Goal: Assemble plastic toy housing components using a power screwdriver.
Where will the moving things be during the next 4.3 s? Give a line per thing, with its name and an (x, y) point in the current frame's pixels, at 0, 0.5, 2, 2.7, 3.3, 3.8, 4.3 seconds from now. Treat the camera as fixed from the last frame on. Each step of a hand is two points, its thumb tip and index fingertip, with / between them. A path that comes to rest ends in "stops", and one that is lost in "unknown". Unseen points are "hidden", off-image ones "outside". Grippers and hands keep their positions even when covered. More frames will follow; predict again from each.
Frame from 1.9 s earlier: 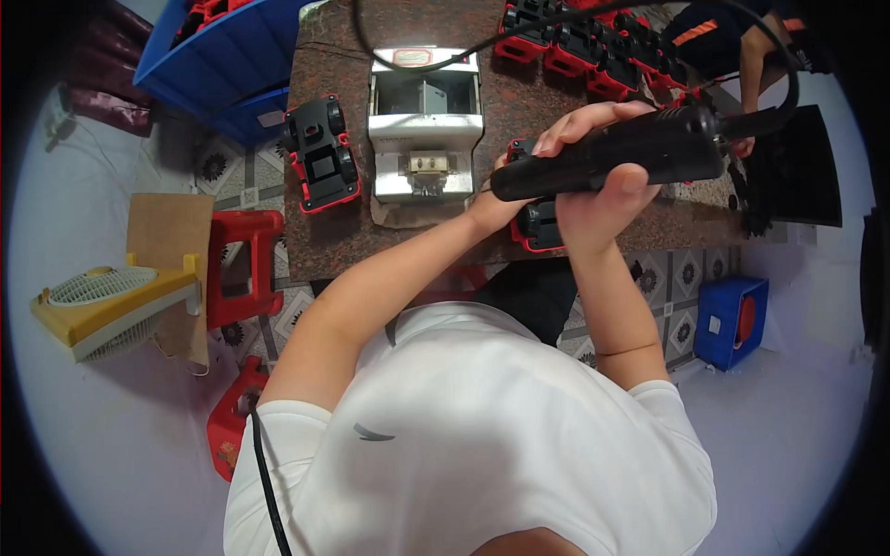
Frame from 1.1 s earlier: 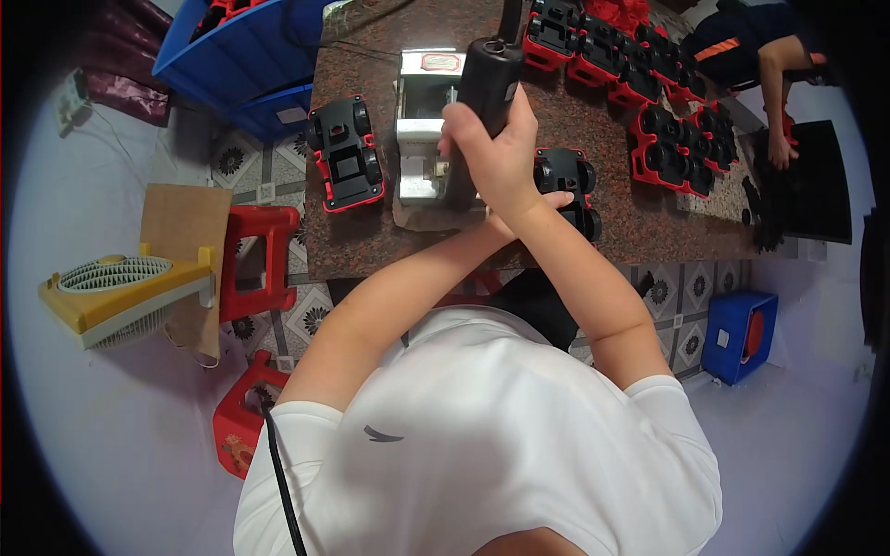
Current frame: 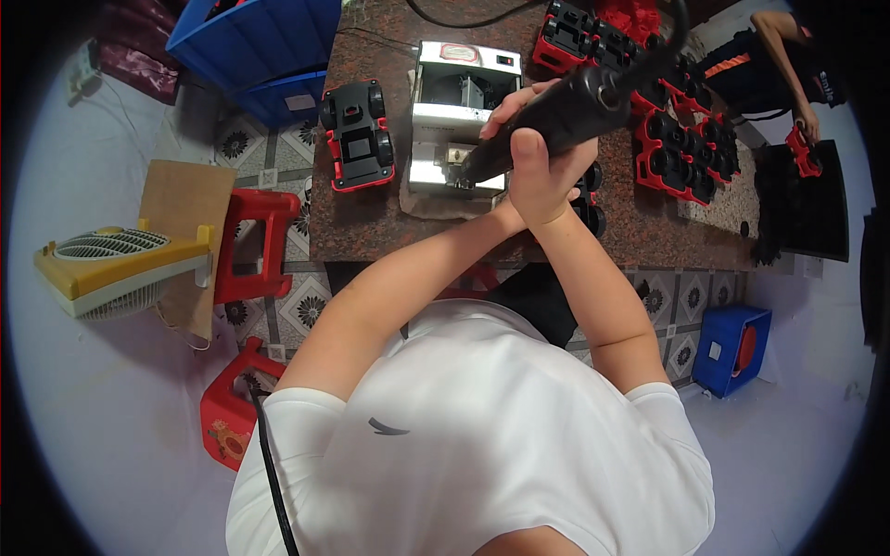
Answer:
black corded power screwdriver: (545, 125) (529, 138) (514, 125) (685, 222) (666, 234) (656, 223) (566, 159)
red and black toy car: (584, 199) (584, 200) (580, 200) (563, 188) (564, 185) (563, 185) (588, 219)
left hand: (580, 190)/(570, 156) (581, 187)/(571, 154) (576, 199)/(572, 168) (568, 182)/(550, 151) (569, 179)/(553, 156) (569, 179)/(553, 153) (567, 182)/(542, 147)
right hand: (515, 134)/(534, 84) (500, 160)/(524, 99) (466, 140)/(500, 96) (694, 237)/(693, 171) (646, 237)/(674, 193) (634, 227)/(663, 185) (536, 186)/(566, 107)

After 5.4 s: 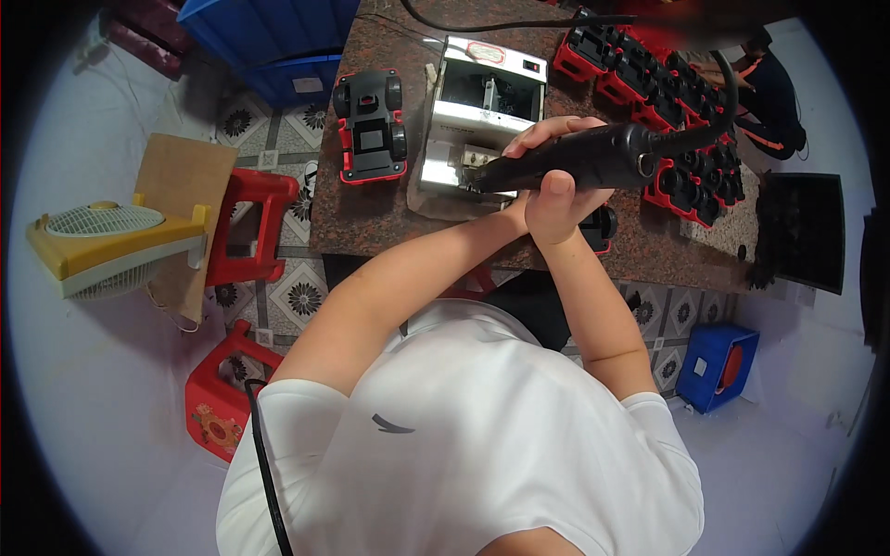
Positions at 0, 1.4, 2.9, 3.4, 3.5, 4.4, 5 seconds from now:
black corded power screwdriver: (567, 160) (699, 255) (687, 278) (714, 319) (707, 325) (606, 146) (616, 154)
red and black toy car: (595, 222) (573, 199) (358, 266) (579, 211) (582, 196) (595, 200) (595, 200)
red and black toy car: (370, 126) (370, 126) (370, 126) (370, 126) (370, 126) (351, 129) (333, 136)
left hand: (577, 170)/(555, 138) (576, 189)/(567, 172) (349, 289)/(355, 222) (582, 205)/(580, 201) (586, 187)/(577, 188) (349, 95)/(354, 64) (315, 106)/(317, 95)
right hand: (552, 180)/(576, 110) (684, 252)/(706, 223) (722, 291)/(714, 240) (702, 326)/(726, 286) (709, 333)/(720, 292) (591, 145)/(611, 146) (705, 241)/(712, 239)

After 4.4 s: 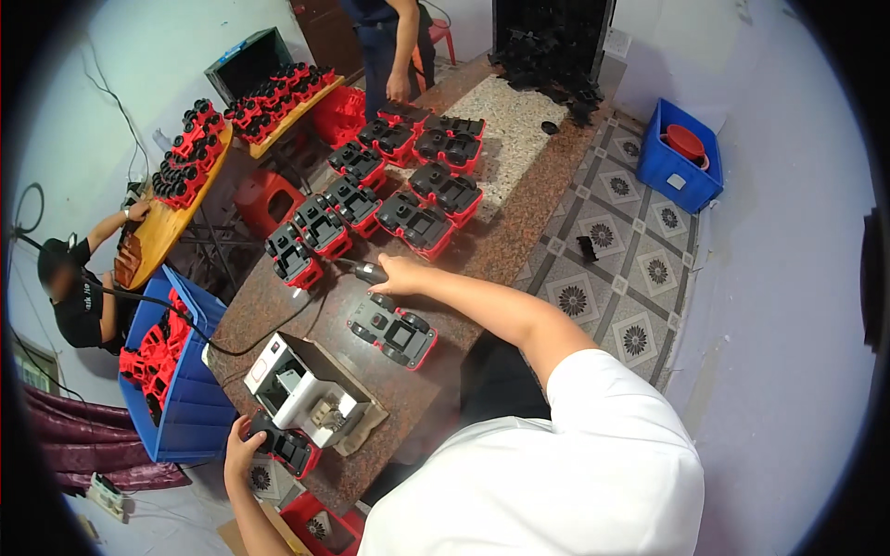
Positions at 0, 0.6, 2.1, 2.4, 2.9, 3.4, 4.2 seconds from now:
red and black toy car: (285, 445) (284, 455) (292, 453) (290, 464) (297, 467) (301, 466) (300, 473)
left hand: (263, 433)/(249, 414) (260, 453)/(256, 444) (295, 483)/(252, 436) (309, 487)/(274, 457) (313, 493)/(278, 463) (317, 484)/(273, 457) (321, 484)/(278, 460)
right hand: (370, 292)/(385, 265) (478, 218)/(478, 209) (341, 371)/(322, 364) (325, 473)/(305, 472) (328, 475)/(310, 478) (324, 473)/(276, 448) (318, 480)/(265, 458)

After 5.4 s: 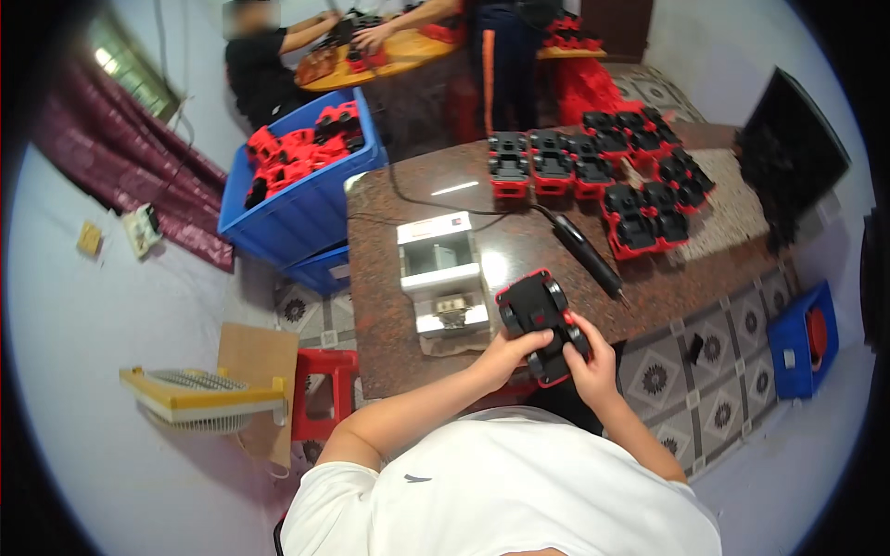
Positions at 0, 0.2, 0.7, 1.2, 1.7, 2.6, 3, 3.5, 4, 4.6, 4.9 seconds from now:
red and black toy car: (542, 325) (414, 327) (290, 140) hidden hidden hidden hidden hidden hidden hidden hidden
red and black toy car: (509, 164) (509, 164) (509, 164) (515, 160) (508, 158) (388, 320) (389, 323) stops
red and black toy car: (551, 163) (551, 163) (551, 163) (551, 163) (549, 154) (547, 280) (543, 281) (543, 281) (543, 281) (552, 280) (531, 279)
left hand: (548, 334)/(547, 312) (427, 366)/(432, 302) (309, 151)/(315, 167) (509, 193)/(507, 157) (504, 184)/(503, 164) (398, 356)/(393, 340) (376, 352)/(362, 347) (389, 355)/(393, 369) (354, 324)/(357, 332) (376, 361)/(368, 344) (382, 362)/(379, 348)
right hand: (569, 347)/(573, 314) (532, 393)/(536, 329) (573, 342)/(578, 313) (560, 234)/(571, 209) (552, 178)/(552, 165) (561, 318)/(560, 298) (496, 365)/(499, 351) (409, 347)/(419, 367) (420, 348)/(425, 364) (569, 309)/(577, 310) (552, 306)/(554, 309)

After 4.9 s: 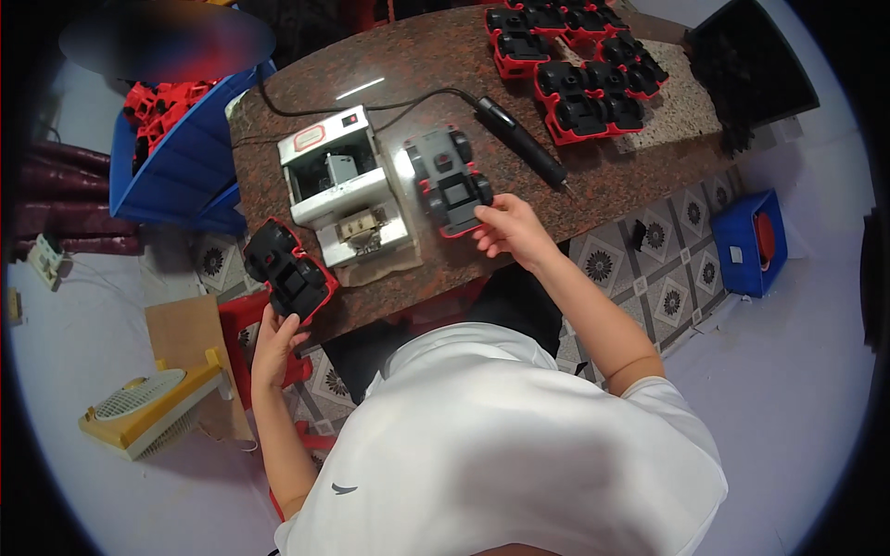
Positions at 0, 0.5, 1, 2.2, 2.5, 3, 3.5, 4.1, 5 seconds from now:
black corded power screwdriver: (521, 142) (504, 132) (573, 153) (358, 213) (356, 214) (342, 188) (291, 242) (272, 250) (354, 231)
red and black toy car: (449, 179) (431, 214) stops
left hand: (295, 313)/(289, 296) (270, 320)/(271, 304) (268, 283)/(281, 274) (288, 268)/(285, 252) stops
right hand: (479, 206)/(482, 208) (501, 146)/(513, 122) (550, 130)/(541, 109) (325, 255)/(333, 161) (324, 250)/(333, 158) (306, 197)/(317, 137) (268, 281)/(261, 195) (258, 300)/(234, 233) (330, 277)/(334, 173)

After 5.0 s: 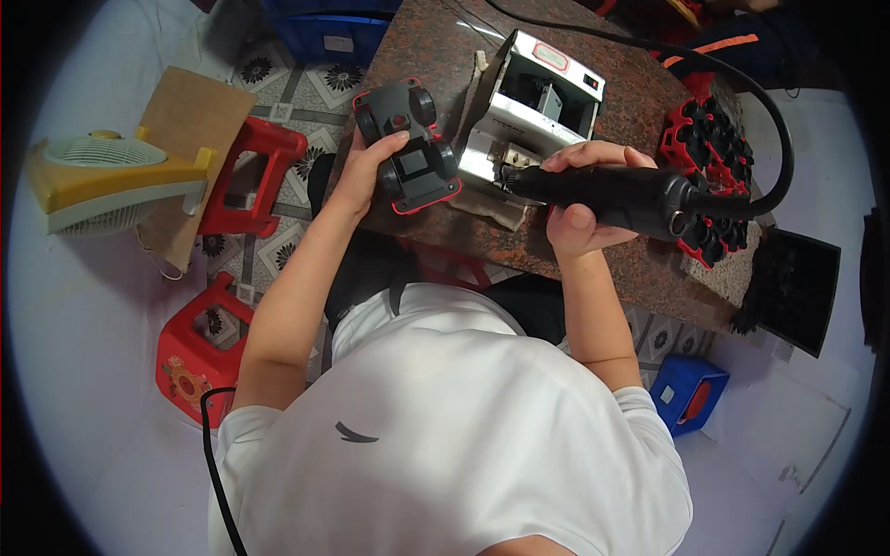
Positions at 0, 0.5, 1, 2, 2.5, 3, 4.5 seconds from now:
black corded power screwdriver: (605, 195) (605, 183) (536, 187) (574, 132) (609, 191) (610, 201) (486, 23)
red and black toy car: (406, 145) (407, 146) (407, 144) (401, 144) (407, 144) (406, 147) (412, 180)
left hand: (402, 136)/(395, 114) (404, 135)/(395, 113) (404, 135)/(397, 112) (398, 136)/(394, 110) (402, 134)/(395, 111) (402, 138)/(395, 116) (407, 173)/(406, 135)
right hand: (570, 214)/(634, 141) (565, 172)/(631, 132) (495, 233)/(550, 100) (514, 173)/(560, 46) (575, 200)/(635, 137) (549, 204)/(639, 152) (429, 24)/outside

